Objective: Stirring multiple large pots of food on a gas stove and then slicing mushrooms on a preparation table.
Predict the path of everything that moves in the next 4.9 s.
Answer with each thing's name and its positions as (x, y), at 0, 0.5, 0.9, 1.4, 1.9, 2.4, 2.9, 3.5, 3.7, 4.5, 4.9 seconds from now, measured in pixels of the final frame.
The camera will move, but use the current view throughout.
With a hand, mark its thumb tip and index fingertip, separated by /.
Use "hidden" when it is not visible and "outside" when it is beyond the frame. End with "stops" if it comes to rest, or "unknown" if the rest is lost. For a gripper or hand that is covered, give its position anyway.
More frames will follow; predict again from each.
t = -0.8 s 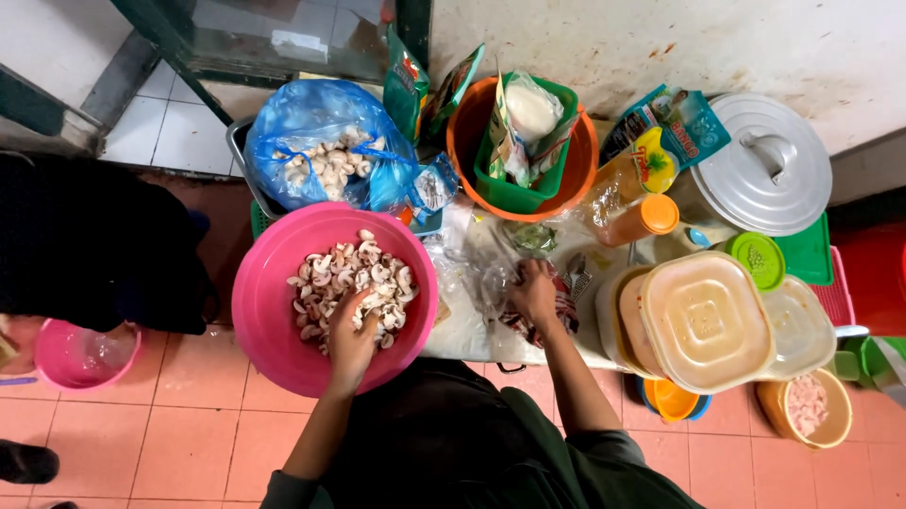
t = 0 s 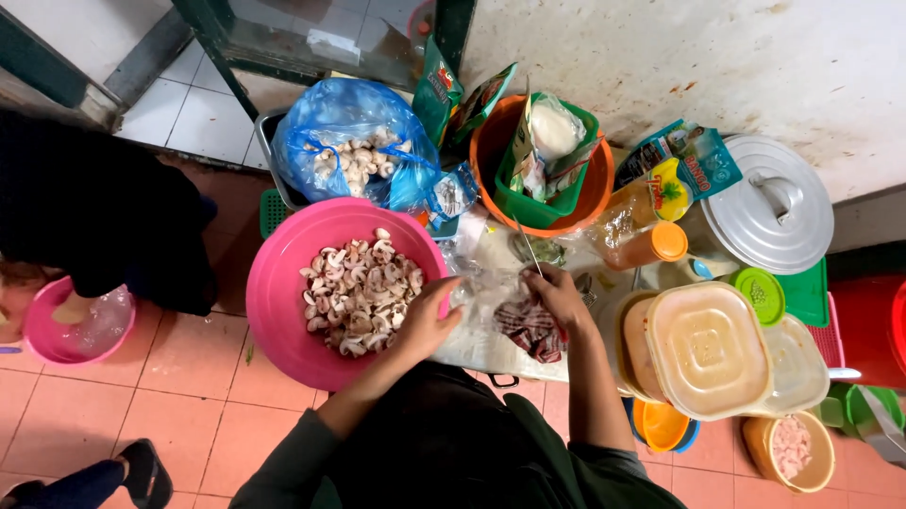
red-handled kitchen knife: (537, 266) (555, 274) (449, 278) (387, 312) (377, 308) (376, 301) (373, 313) (502, 264) (516, 276) (532, 293) (556, 278)
clear plastic bag: (488, 280) (488, 280) (488, 280) (488, 280) (488, 280) (488, 280) (488, 280) (488, 280) (498, 270) (518, 270) (521, 277)
white mushroom: hidden (501, 278) (422, 281) (375, 303) (359, 304) (362, 305) (359, 309) hidden hidden hidden hidden
left hand: (462, 306)/(457, 275) (509, 286)/(506, 260) (422, 289)/(419, 271) (379, 313)/(380, 296) (365, 312)/(364, 293) (368, 316)/(368, 300) (360, 313)/(361, 297) (453, 311)/(449, 293) (481, 315)/(482, 299) (506, 298)/(509, 289) (497, 299)/(502, 284)
right hand: (527, 275)/(522, 277) (533, 269)/(527, 262) (457, 278)/(444, 271) (397, 322)/(386, 296) (390, 318)/(383, 291) (386, 317)/(376, 298) (375, 321)/(368, 299) (501, 284)/(513, 278) (508, 287)/(516, 280) (518, 286)/(513, 291) (538, 286)/(538, 290)

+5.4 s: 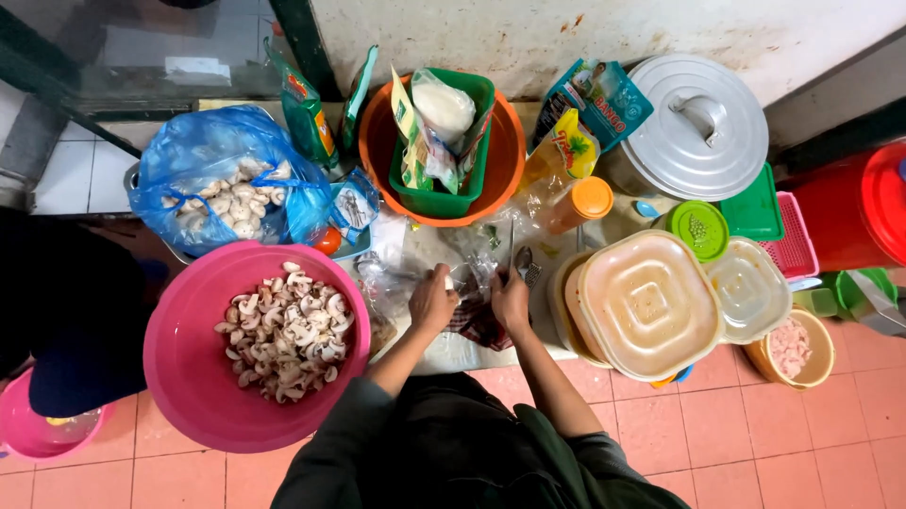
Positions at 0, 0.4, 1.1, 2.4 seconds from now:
red-handled kitchen knife: (511, 257) (427, 270) (270, 368) (429, 283)
clear plastic bag: (474, 260) (458, 283) stops
white mushroom: (449, 281) (383, 296) (277, 345) hidden
left hand: (449, 295)/(446, 276) (389, 309)/(382, 283) (284, 358)/(280, 329) (276, 367)/(265, 335)
right hand: (493, 274)/(496, 268) (435, 291)/(436, 262) (280, 382)/(262, 351) (433, 308)/(444, 273)

